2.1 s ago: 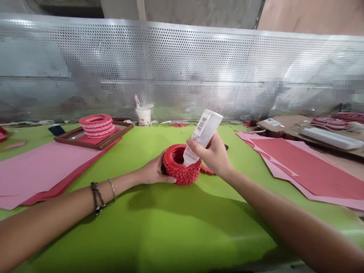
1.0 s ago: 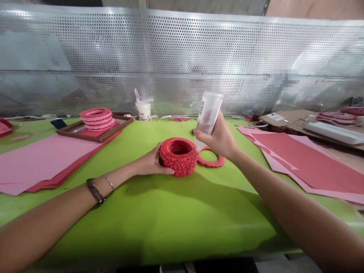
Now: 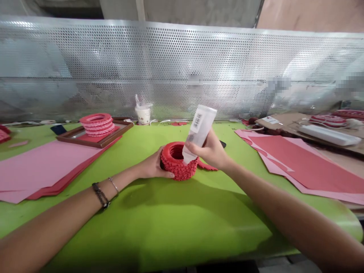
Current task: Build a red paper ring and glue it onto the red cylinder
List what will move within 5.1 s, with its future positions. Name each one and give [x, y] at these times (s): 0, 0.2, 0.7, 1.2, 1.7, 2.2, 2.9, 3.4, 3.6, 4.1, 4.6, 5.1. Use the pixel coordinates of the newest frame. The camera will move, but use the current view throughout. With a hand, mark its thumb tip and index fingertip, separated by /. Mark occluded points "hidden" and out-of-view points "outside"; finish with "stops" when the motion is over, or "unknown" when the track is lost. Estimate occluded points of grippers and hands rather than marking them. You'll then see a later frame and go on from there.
clear glue bottle: [198, 133] [203, 129] [199, 133] [209, 124] [208, 125] [201, 125] [205, 126] [201, 129] [203, 128] [201, 128] [203, 127] [210, 124]
right hand: [186, 143]/[193, 131] [191, 141]/[197, 128] [185, 146]/[192, 134] [193, 135]/[201, 125] [193, 136]/[201, 124] [190, 142]/[198, 125] [190, 136]/[197, 125] [189, 137]/[197, 126] [190, 139]/[197, 125] [191, 141]/[194, 126] [193, 138]/[198, 127] [197, 135]/[202, 124]

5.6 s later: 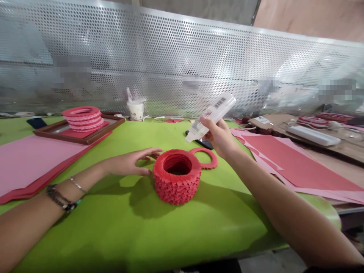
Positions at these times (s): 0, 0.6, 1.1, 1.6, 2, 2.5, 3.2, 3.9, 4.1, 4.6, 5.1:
red layered paper cylinder: [177, 176] [174, 171] [174, 170] [172, 169] [170, 168] [169, 169] [168, 173] [169, 168] stops
clear glue bottle: [211, 118] [199, 129] [194, 131] [196, 127] [197, 126] [199, 126] [209, 119] [199, 130] [199, 130] [204, 126] [204, 127]
left hand: [155, 178]/[166, 152] [173, 182]/[164, 138] [173, 182]/[165, 139] [170, 180]/[166, 139] [166, 179]/[167, 141] [161, 180]/[167, 143] [158, 185]/[167, 144] [165, 178]/[168, 144] [164, 178]/[167, 145] [165, 178]/[167, 144] [163, 179]/[164, 140]
right hand: [199, 118]/[202, 120] [177, 151]/[190, 135] [179, 148]/[187, 136] [180, 146]/[187, 129] [182, 140]/[188, 128] [186, 135]/[191, 130] [195, 121]/[197, 121] [191, 122]/[194, 127] [192, 121]/[194, 126] [194, 120]/[199, 122] [198, 115]/[198, 123]

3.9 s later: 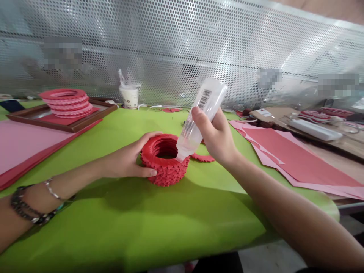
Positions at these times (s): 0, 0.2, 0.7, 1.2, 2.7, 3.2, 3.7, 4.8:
red layered paper cylinder: [165, 160] [165, 160] [165, 160] [166, 161] [166, 164] [168, 168] stops
clear glue bottle: [201, 118] [202, 117] [207, 113] [207, 114] [204, 116] [203, 116] [202, 117] [212, 113]
left hand: [160, 171]/[164, 135] [159, 171]/[164, 135] [160, 172]/[163, 134] [158, 172]/[160, 130] [155, 178]/[164, 132] [153, 178]/[164, 133] [150, 176]/[166, 141] [150, 180]/[168, 143]
right hand: [192, 107]/[196, 114] [193, 106]/[195, 113] [196, 105]/[201, 109] [202, 98]/[200, 109] [198, 102]/[196, 111] [198, 101]/[194, 112] [197, 101]/[192, 112] [202, 106]/[200, 112]

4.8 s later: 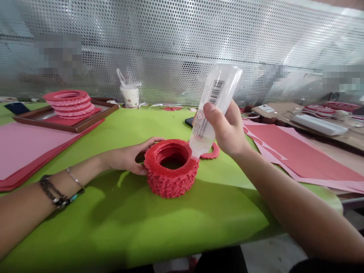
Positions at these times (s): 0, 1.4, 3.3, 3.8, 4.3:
red layered paper cylinder: [171, 168] [164, 165] [173, 167] stops
clear glue bottle: [214, 110] [228, 103] [213, 112] [208, 115] [226, 103]
left hand: [154, 177]/[170, 141] [146, 165]/[164, 141] [154, 159]/[166, 141] [160, 190]/[178, 143] [159, 189]/[179, 143]
right hand: [204, 103]/[201, 109] [221, 88]/[222, 99] [207, 97]/[200, 106] [199, 104]/[201, 111] [222, 89]/[218, 98]

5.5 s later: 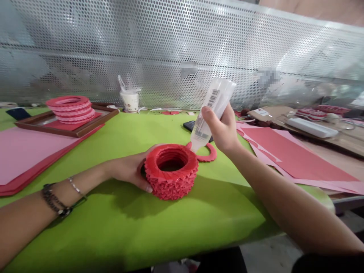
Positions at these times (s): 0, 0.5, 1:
clear glue bottle: [212, 113] [204, 120] [201, 123]
right hand: [203, 104]/[207, 107] [196, 110]/[197, 115] [197, 111]/[193, 119]

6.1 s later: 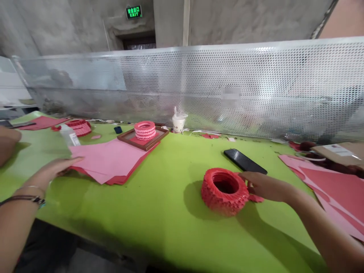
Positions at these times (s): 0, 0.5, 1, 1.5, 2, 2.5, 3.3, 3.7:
flat red paper ring: [252, 193] [252, 193] [252, 193] [252, 193] [250, 184] [256, 176] [228, 175] [224, 177]
left hand: [94, 152]/[78, 160] [92, 157]/[79, 163] [92, 149]/[78, 155] [194, 161]/[196, 153] [205, 195]/[199, 162] [213, 212]/[207, 160] [213, 212]/[216, 171] [213, 212]/[215, 173]
right hand: [242, 187]/[228, 183] [259, 168]/[257, 169] [256, 175]/[256, 165] [258, 177]/[254, 172] [243, 184]/[238, 174] [265, 172]/[265, 174] [239, 172]/[233, 170] [234, 173]/[229, 170]

